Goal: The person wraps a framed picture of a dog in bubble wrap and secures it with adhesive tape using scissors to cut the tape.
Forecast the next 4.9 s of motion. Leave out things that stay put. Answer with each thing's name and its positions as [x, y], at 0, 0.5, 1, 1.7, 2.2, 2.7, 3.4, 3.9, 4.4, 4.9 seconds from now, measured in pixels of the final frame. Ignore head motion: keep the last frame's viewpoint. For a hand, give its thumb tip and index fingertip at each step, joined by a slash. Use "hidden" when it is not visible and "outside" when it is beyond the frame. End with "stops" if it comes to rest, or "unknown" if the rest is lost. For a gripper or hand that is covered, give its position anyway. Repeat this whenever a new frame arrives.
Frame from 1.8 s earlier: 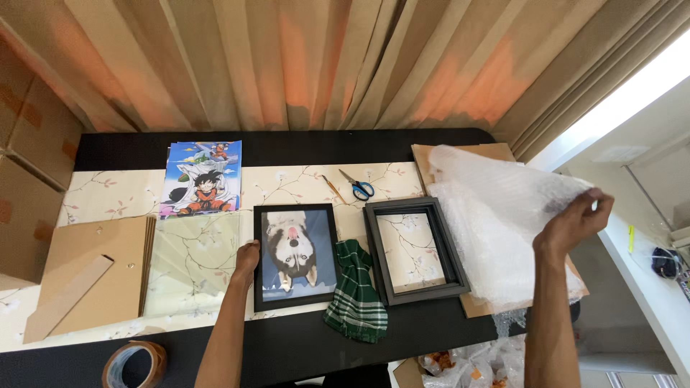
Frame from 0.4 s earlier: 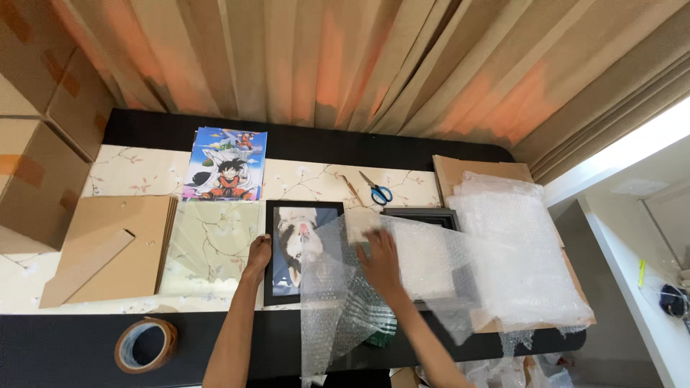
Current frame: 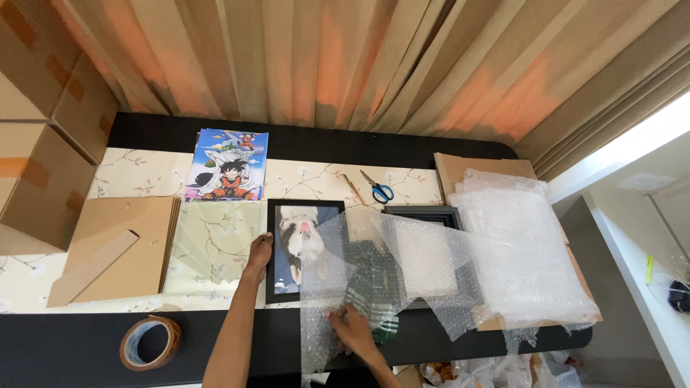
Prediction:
black framed dog picture: [306, 250] [305, 249] [295, 212] [222, 158] [265, 195] [296, 242] [290, 246] [302, 255] [307, 258] [309, 257]
sheet of bubble wrap: [383, 269] [380, 268] [384, 265] [381, 260] [368, 264] [381, 263] [375, 264] [416, 264] [391, 266] [380, 265]
left hand: [270, 233]/[276, 238] [268, 233]/[271, 240] [251, 197]/[253, 206] [153, 170]/[169, 175] [205, 197]/[217, 199] [247, 235]/[257, 241] [237, 237]/[246, 241] [255, 241]/[262, 245] [258, 245]/[266, 252] [259, 244]/[266, 245]
right hand: [327, 311]/[337, 318] [314, 305]/[325, 301] [331, 291]/[340, 288] [305, 261]/[318, 241] [330, 288]/[329, 269] [355, 282]/[349, 255] [490, 301]/[478, 279] [550, 206]/[553, 207] [470, 218]/[485, 204] [374, 241]/[355, 247]

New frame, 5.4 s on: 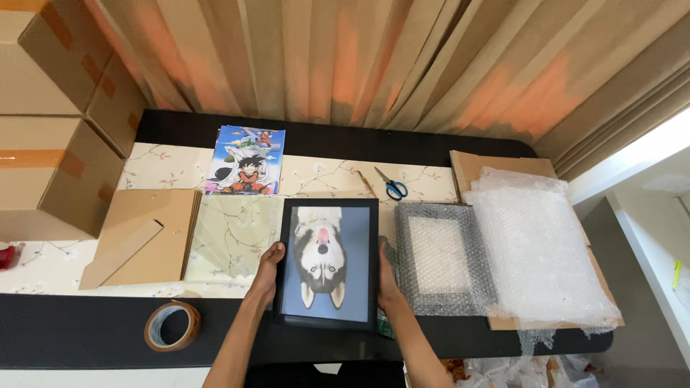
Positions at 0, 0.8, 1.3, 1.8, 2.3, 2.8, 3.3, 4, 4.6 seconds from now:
black framed dog picture: [329, 261] [324, 260] [314, 257] [315, 253] [316, 257] stops
left hand: [278, 244]/[284, 250] [286, 243]/[288, 249] [277, 243]/[280, 248] [276, 238]/[279, 243] [282, 241]/[286, 246] [282, 238]/[287, 242] [285, 241]/[288, 248] [285, 241]/[283, 239] [283, 240]/[273, 241]
right hand: [384, 234]/[349, 251] [362, 240]/[345, 257] [353, 244]/[348, 250] [358, 238]/[352, 243] [361, 252]/[361, 249] stops

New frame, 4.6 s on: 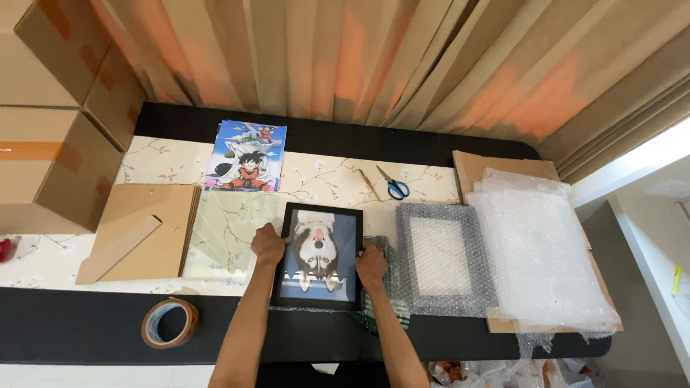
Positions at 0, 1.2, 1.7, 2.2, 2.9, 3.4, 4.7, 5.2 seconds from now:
black framed dog picture: [319, 255] [317, 256] [322, 257] [320, 257] [317, 257] [307, 251] [360, 244] [373, 255]
sheet of bubble wrap: [392, 258] [392, 263] [395, 263] [397, 265] [393, 260] [389, 262] [419, 264] [412, 259]
left hand: [282, 238]/[272, 238] [270, 250]/[266, 251] [291, 257]/[290, 253] [292, 265]/[285, 252] [298, 266]/[277, 249] [283, 231]/[275, 231] [361, 236]/[352, 214] [418, 258]/[409, 242]
right hand: [362, 253]/[365, 248] [362, 255]/[363, 251] [362, 254]/[364, 248] [361, 254]/[364, 248] [358, 255]/[359, 249] [348, 258]/[350, 249] [364, 212]/[362, 218] [411, 234]/[409, 239]

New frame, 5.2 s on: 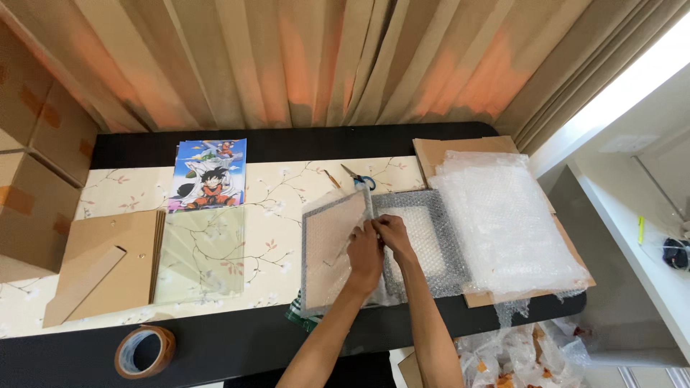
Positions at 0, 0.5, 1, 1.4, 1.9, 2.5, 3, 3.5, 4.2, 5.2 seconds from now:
black framed dog picture: [337, 248] [345, 255] [343, 257] [338, 259] [301, 266] stops
sheet of bubble wrap: [372, 246] [368, 249] [363, 250] [360, 253] [326, 261] stops
left hand: [380, 244]/[369, 230] [384, 253]/[383, 252] [300, 262]/[293, 252] [300, 258]/[292, 253] [266, 263]/[260, 264] [266, 259]/[257, 253] [261, 257]/[257, 254] [263, 261]/[260, 260] stops
right hand: [373, 222]/[372, 228] [378, 233]/[380, 237] [377, 235]/[383, 236] [371, 247]/[376, 240] [338, 254]/[342, 245] [327, 265]/[340, 243] [339, 261]/[340, 251] [320, 237]/[320, 225] [317, 232]/[315, 226] [337, 253]/[339, 244]

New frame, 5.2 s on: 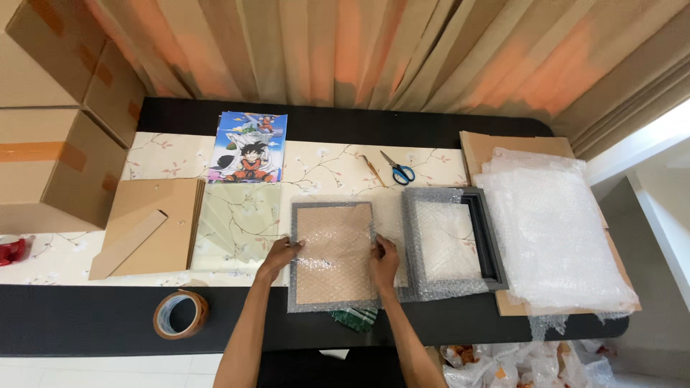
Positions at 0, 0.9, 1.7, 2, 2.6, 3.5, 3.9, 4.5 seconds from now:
black framed dog picture: [333, 255] [334, 252] [335, 255] [336, 253] [333, 251] [338, 243] [343, 242] [361, 231]
sheet of bubble wrap: [361, 252] [370, 251] [351, 245] [335, 252] [333, 249] [338, 241] [343, 240] [363, 228]
green plaid cloth: [355, 318] [355, 318] [355, 318] [355, 318] [355, 318] [355, 318] [355, 318] [322, 284]
left hand: [300, 242]/[295, 245] [302, 237]/[296, 240] [303, 239]/[298, 241] [296, 241]/[297, 242] [291, 237]/[289, 239] [300, 222]/[290, 228] [311, 222]/[302, 228] [325, 244]/[328, 240]
right hand: [375, 246]/[377, 237] [463, 252]/[463, 253] [372, 233]/[366, 226] [295, 264]/[293, 259] [363, 269]/[370, 255] [302, 282]/[320, 257] [307, 276]/[317, 252] [381, 250]/[389, 230]

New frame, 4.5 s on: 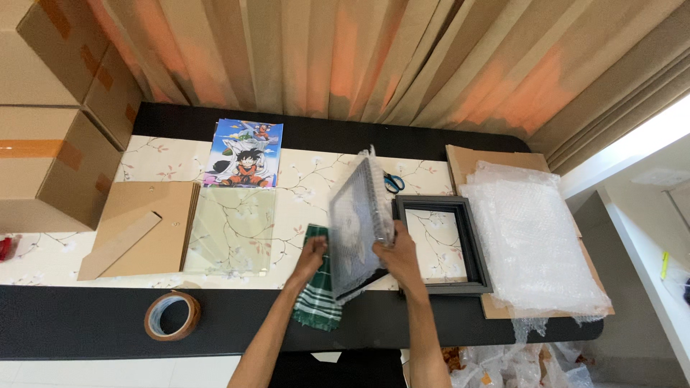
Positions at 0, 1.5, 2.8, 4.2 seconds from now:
black framed dog picture: [359, 228] [332, 211] [327, 233] [329, 230]
sheet of bubble wrap: [361, 226] [332, 209] [327, 230] [329, 229]
green plaid cloth: [319, 282] [317, 313] stops
left hand: [322, 244]/[325, 240] [301, 229]/[292, 221] [291, 263]/[284, 252] [284, 261]/[280, 236]
right hand: [378, 246]/[386, 229] [367, 237]/[375, 220] [362, 276]/[365, 258] [375, 252]/[380, 246]

